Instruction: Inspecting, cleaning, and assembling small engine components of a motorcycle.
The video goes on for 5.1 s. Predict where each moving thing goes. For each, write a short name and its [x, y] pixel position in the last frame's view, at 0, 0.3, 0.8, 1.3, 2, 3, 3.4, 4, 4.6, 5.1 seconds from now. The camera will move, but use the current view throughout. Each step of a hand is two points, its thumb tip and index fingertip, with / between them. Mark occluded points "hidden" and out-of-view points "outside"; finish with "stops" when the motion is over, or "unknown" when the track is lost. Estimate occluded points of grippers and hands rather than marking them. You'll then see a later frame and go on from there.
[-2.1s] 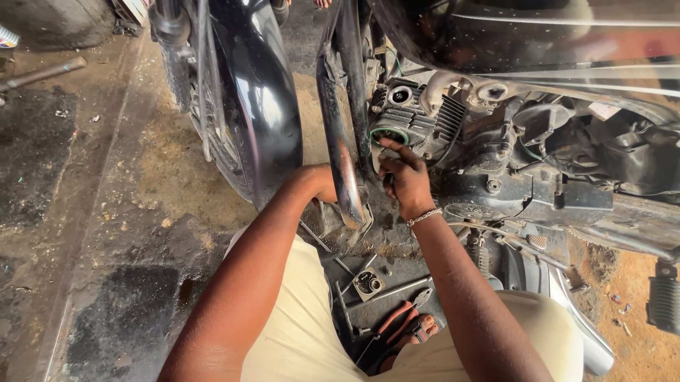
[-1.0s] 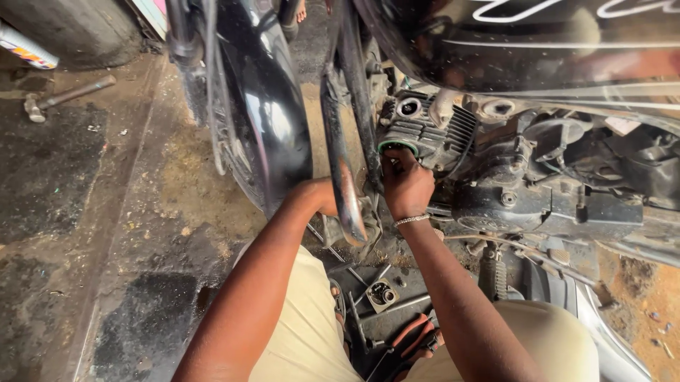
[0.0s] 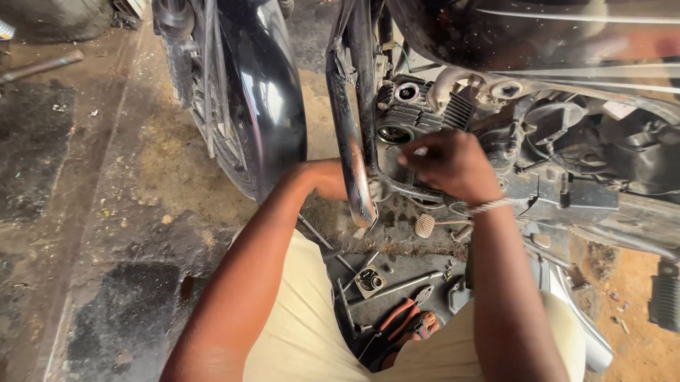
grey cloth rag: [376, 191] [418, 183] [431, 258] [420, 250] [417, 252] [419, 255] [420, 255] [418, 255] [419, 256] [420, 249]
left hand: [369, 201]/[367, 190] [402, 212]/[407, 186] [416, 175]/[410, 145] [410, 180]/[400, 139] [414, 174]/[403, 142] [418, 169]/[408, 153] [412, 177]/[407, 149] [425, 169]/[412, 143] [422, 161]/[419, 141] [407, 151]/[410, 138]
right hand: [402, 158]/[404, 150] [406, 216]/[426, 189] [439, 249]/[432, 241] [439, 257]/[431, 250] [440, 262]/[430, 253] [440, 265]/[429, 254] [441, 264]/[432, 255] [440, 266]/[430, 254] [439, 270]/[430, 256] [438, 256]/[433, 253]

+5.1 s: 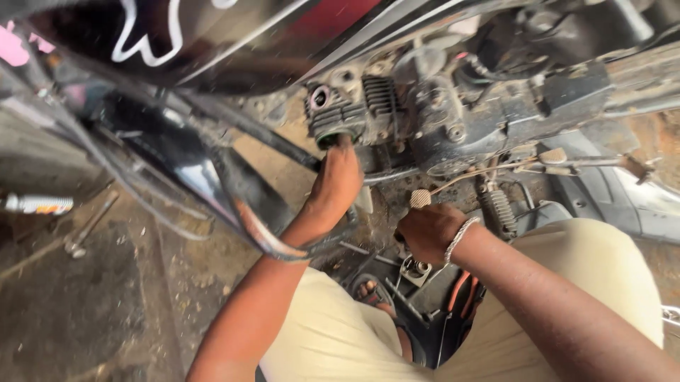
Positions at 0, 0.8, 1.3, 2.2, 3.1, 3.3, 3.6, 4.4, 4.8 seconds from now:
grey cloth rag: [404, 244] [379, 201] [375, 194] [376, 188] [353, 194] [362, 187] [368, 177] [337, 194] [351, 198]
small round metal cap: hidden hidden hidden hidden hidden hidden hidden [392, 154] [360, 165]
left hand: [350, 157]/[349, 143] [353, 164]/[353, 147] [351, 174]/[355, 140] [356, 179]/[351, 169] [337, 178]/[345, 166] [349, 188]/[363, 175] [371, 199]/[367, 187] [341, 184]/[333, 175] [333, 168]/[350, 167]
right hand: [422, 244]/[419, 242] [382, 207]/[387, 179] [371, 187]/[363, 147] [377, 185]/[378, 184] [366, 209]/[372, 180] [370, 198]/[376, 189] [375, 182]/[378, 173] [394, 167]/[385, 132] [363, 186]/[357, 151]

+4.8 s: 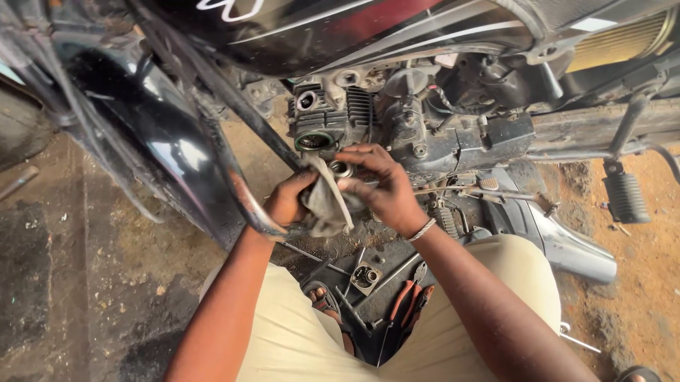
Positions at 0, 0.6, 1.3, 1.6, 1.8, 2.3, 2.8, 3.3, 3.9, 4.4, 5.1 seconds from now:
grey cloth rag: [326, 199] [337, 188] [383, 177] [369, 186] [364, 192] [366, 186] [369, 208] [377, 180] [364, 195] [358, 198] [357, 200]
small round metal cap: [340, 168] [332, 166] [322, 164] [341, 177] [343, 180] [346, 182] [341, 187] [339, 177] [343, 189] [342, 197] [344, 196]
left hand: [312, 169]/[328, 170] [336, 176]/[343, 162] [311, 163]/[328, 146] [333, 177]/[348, 164] [334, 176]/[348, 182] [342, 185]/[349, 186] [339, 202]/[343, 172] [336, 193]/[340, 160] [337, 196]/[348, 186] [337, 197]/[342, 197] [341, 209]/[343, 204]
right hand: [341, 187]/[338, 154] [345, 188]/[345, 152] [390, 146]/[375, 154] [361, 181]/[360, 170] [355, 194]/[351, 182] [356, 192]/[356, 174] [360, 188]/[353, 190] [366, 177]/[367, 168] [353, 193]/[366, 184] [349, 198]/[361, 185] [351, 204]/[361, 194]

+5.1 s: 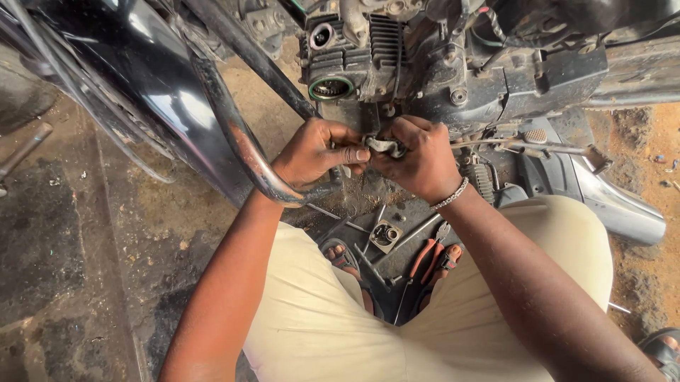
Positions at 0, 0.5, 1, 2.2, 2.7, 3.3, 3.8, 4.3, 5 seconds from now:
grey cloth rag: [385, 147] [395, 173] [414, 139] [441, 144] [451, 143] [398, 151] [396, 154] [398, 151] [392, 158]
small round metal cap: [369, 143] [370, 153] [363, 134] [357, 132] [358, 130] [340, 121] [347, 126] [353, 130] [364, 140]
left hand: [366, 159]/[367, 152] [366, 166]/[382, 138] [361, 156]/[366, 115] [359, 159]/[360, 116] [359, 157]/[359, 114] [335, 134]/[345, 100] [347, 149]/[345, 118] [355, 151]/[358, 108] [362, 160]/[366, 123]
right hand: [377, 153]/[390, 141] [382, 149]/[378, 151] [404, 122]/[394, 119] [454, 109]/[412, 123] [468, 96]/[423, 125] [387, 135]/[386, 121] [394, 124]/[383, 118] [389, 131]/[389, 118] [376, 143]/[383, 136]

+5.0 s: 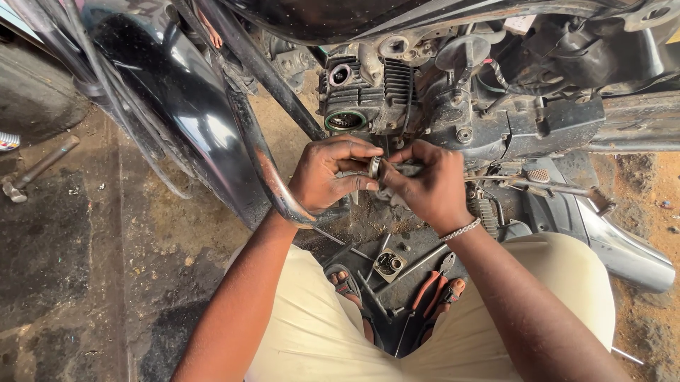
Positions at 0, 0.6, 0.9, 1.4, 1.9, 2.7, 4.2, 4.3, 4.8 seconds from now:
grey cloth rag: [402, 186] [412, 171] [406, 180] [407, 174] [408, 167] [417, 163] [414, 174] [414, 175] [391, 205]
small round metal cap: [376, 168] [371, 152] [371, 160] [374, 172] [373, 165] [374, 155] [371, 159] stops
left hand: [374, 187]/[379, 153] [366, 164]/[376, 132] [372, 164]/[379, 137] [381, 189]/[379, 177] [377, 171]/[377, 159] [375, 160]/[371, 145] [377, 161]/[367, 151] [375, 160]/[366, 150] [371, 157]/[367, 141]
right hand: [387, 171]/[394, 165] [410, 147]/[405, 135] [393, 168]/[394, 154] [390, 179]/[398, 162] [389, 172]/[403, 160] [405, 155]/[412, 148] [399, 161]/[401, 157] [399, 161]/[401, 157] [376, 210]/[376, 202]

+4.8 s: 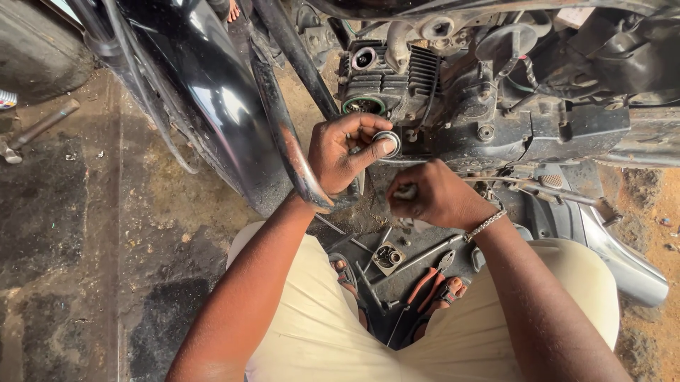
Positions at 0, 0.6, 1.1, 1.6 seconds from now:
grey cloth rag: [406, 196] [423, 169] [428, 167] [428, 160]
right hand: [390, 200]/[390, 192] [405, 157]/[411, 147] [412, 160]/[420, 149] [407, 156]/[414, 147]

